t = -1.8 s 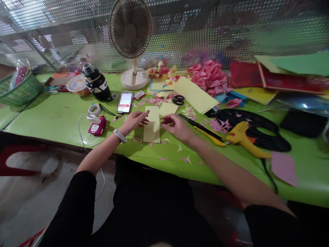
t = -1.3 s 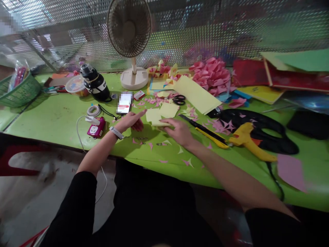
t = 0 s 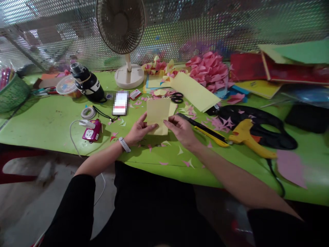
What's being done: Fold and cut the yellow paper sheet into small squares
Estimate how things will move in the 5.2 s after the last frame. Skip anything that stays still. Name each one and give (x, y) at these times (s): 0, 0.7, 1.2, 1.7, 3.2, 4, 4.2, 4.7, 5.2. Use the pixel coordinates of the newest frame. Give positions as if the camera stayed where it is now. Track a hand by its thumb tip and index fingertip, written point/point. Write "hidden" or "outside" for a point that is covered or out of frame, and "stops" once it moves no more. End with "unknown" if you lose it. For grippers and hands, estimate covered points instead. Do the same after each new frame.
yellow paper strip: (158, 116) (158, 119) (158, 118) (159, 118) (152, 120) (150, 120) (150, 120) (152, 122) (152, 123)
left hand: (158, 126)/(153, 110) (155, 123)/(148, 111) (156, 125)/(149, 110) (155, 124)/(149, 112) (151, 123)/(146, 124) (158, 157)/(156, 132) (156, 160)/(155, 132) (147, 154)/(153, 135) (146, 153)/(152, 134)
right hand: (162, 121)/(165, 123) (161, 123)/(166, 127) (162, 123)/(166, 126) (163, 123)/(166, 126) (150, 150)/(149, 129) (150, 151)/(149, 129) (152, 151)/(150, 129) (154, 133)/(161, 137) (162, 138)/(171, 140)

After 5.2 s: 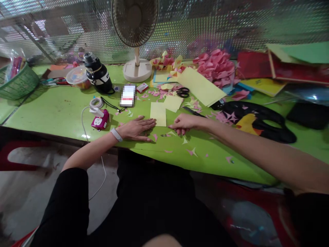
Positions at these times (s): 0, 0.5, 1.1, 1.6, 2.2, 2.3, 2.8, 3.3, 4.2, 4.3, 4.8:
yellow and black utility knife: hidden hidden hidden hidden (207, 118) (206, 117) (205, 116) (189, 116) (185, 118) (185, 118) (183, 122)
left hand: (151, 141)/(157, 125) (156, 124)/(149, 127) (152, 128)/(142, 130) (152, 128)/(141, 129) (157, 124)/(151, 116) (157, 124)/(151, 117) (158, 124)/(154, 116) (158, 123)/(153, 119) (152, 119)/(159, 113) (152, 119)/(159, 113) (152, 116)/(158, 111)
right hand: (166, 130)/(175, 131) (160, 130)/(170, 131) (160, 129)/(170, 130) (159, 129)/(171, 129) (195, 125)/(201, 122) (203, 127)/(207, 121) (204, 123)/(207, 117) (192, 122)/(187, 120) (183, 122)/(179, 121) (184, 123)/(179, 122) (182, 125)/(177, 124)

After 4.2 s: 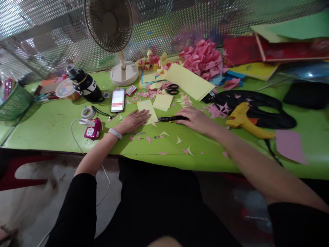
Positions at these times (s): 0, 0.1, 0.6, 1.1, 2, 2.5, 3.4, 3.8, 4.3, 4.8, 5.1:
yellow and black utility knife: (174, 119) (174, 119) (172, 124) (162, 124) (193, 112) (199, 117) stops
small yellow paper square: hidden hidden hidden hidden hidden (150, 122) (156, 124) (160, 127) (159, 108) (162, 103) (162, 103)
left hand: (145, 122)/(151, 115) (145, 122)/(151, 115) (144, 120)/(150, 113) (143, 118)/(150, 111) (147, 125)/(151, 111) (147, 127)/(148, 107) (145, 127)/(150, 114) (145, 129)/(151, 120) (146, 131)/(151, 119) (142, 127)/(148, 115) (136, 110)/(137, 113)
right hand: (175, 121)/(172, 121) (176, 122)/(172, 121) (175, 125)/(170, 125) (168, 126)/(163, 126) (194, 114)/(191, 111) (150, 122)/(154, 120) (150, 122)/(156, 118) (156, 128)/(156, 130) (162, 113)/(158, 109) (153, 129)/(148, 117) (154, 127)/(151, 127)

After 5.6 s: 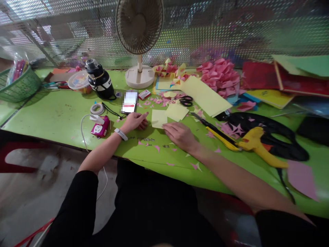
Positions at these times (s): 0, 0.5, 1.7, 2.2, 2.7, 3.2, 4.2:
yellow paper strip: (159, 119) (160, 130) (161, 130) (161, 130) (161, 130) (161, 128) (165, 123)
left hand: (151, 112)/(147, 123) (159, 120)/(160, 128) (163, 135)/(162, 128) (162, 134)/(163, 127) (162, 134)/(162, 127) (163, 133)/(161, 129) (161, 133)/(157, 128)
right hand: (166, 131)/(158, 131) (162, 132)/(163, 132) (165, 127)/(167, 130) (164, 125)/(167, 130) (164, 124)/(168, 129) (161, 127)/(165, 131) (162, 134)/(164, 133)

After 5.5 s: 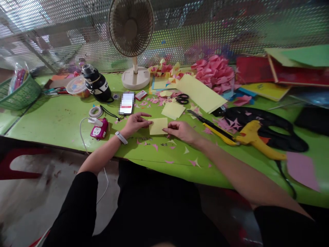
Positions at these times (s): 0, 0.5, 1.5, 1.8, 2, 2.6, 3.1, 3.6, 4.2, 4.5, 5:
yellow paper strip: (158, 126) (155, 122) (155, 120) (155, 121) (155, 121) (155, 122) (159, 124) (175, 134) (172, 131) (166, 127) (166, 126)
yellow and black utility knife: (214, 129) (208, 123) (195, 124) (194, 125) (192, 126) (189, 128) (185, 125) (186, 125) (197, 128) (197, 128) (194, 130)
left hand: (153, 123)/(150, 117) (151, 118)/(146, 119) (149, 116)/(145, 119) (149, 116)/(145, 119) (150, 117)/(145, 120) (150, 117)/(145, 119) (150, 120)/(149, 117) (171, 154)/(187, 141) (163, 157)/(172, 139) (160, 153)/(167, 133) (161, 155)/(169, 132)
right hand: (160, 130)/(165, 133) (205, 128)/(208, 125) (200, 130)/(200, 124) (199, 131)/(197, 126) (198, 132)/(196, 126) (192, 133)/(192, 127) (186, 127)/(184, 124) (186, 128)/(184, 123) (194, 131)/(191, 126) (195, 130)/(191, 126) (194, 133)/(190, 128)

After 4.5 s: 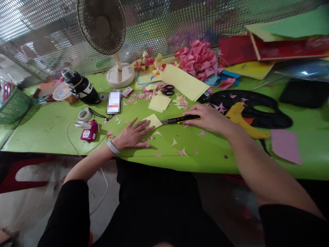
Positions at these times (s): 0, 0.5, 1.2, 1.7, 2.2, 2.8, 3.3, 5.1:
yellow paper strip: (153, 122) (153, 122) (152, 122) (152, 123) (153, 125) (151, 129) (155, 107) hidden
yellow and black utility knife: (180, 119) (177, 121) (171, 125) (165, 127) (190, 117) (187, 120) stops
right hand: (181, 122)/(178, 117) (181, 124)/(177, 120) (176, 129)/(172, 124) (171, 131)/(168, 128) (196, 120)/(196, 118) (154, 129)/(155, 125) (158, 111)/(159, 108) (150, 125)/(145, 119)

